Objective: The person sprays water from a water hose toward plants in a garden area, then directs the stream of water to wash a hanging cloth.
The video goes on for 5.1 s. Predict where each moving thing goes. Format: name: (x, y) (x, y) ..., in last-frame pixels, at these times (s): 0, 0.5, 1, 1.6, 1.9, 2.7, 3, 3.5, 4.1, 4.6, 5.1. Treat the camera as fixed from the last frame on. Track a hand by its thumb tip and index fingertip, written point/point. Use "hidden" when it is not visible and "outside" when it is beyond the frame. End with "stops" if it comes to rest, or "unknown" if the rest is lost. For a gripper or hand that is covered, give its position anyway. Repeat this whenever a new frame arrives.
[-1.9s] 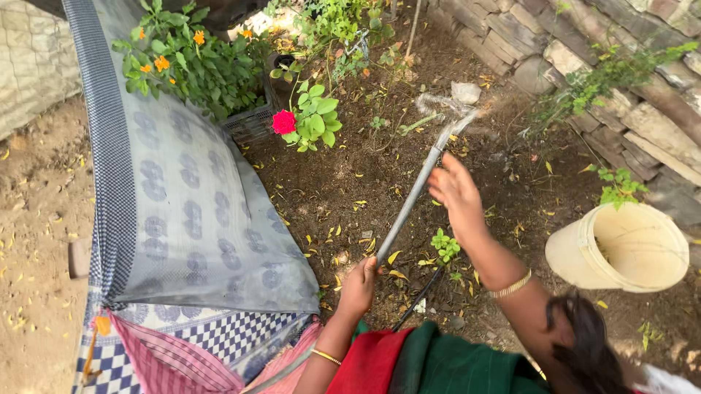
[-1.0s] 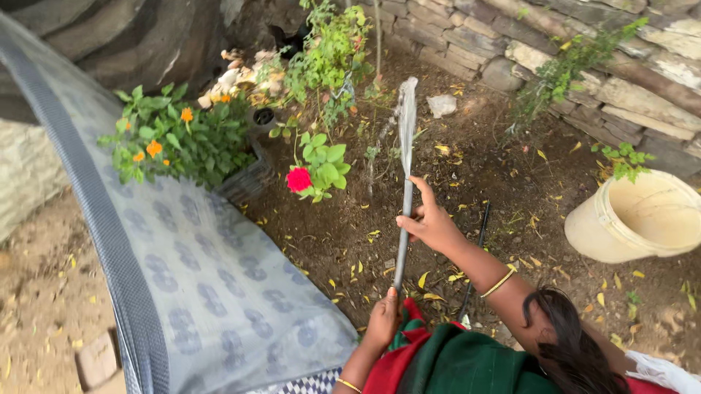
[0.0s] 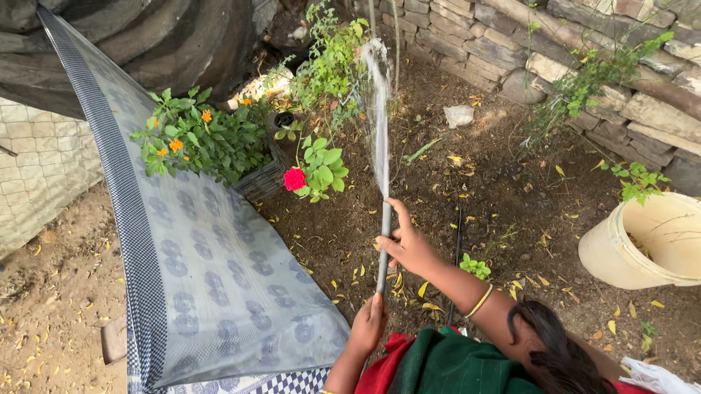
gray water hose: (384, 250) (384, 255) (383, 257) (384, 255) (384, 255) (379, 253) (377, 253) (375, 255) stops
right hand: (380, 240)/(391, 200) (377, 246)/(390, 207) (377, 247)/(390, 208) (381, 247)/(392, 209) (380, 246)/(392, 208) (372, 245)/(386, 206) (372, 244)/(385, 206) (369, 247)/(381, 208) stops

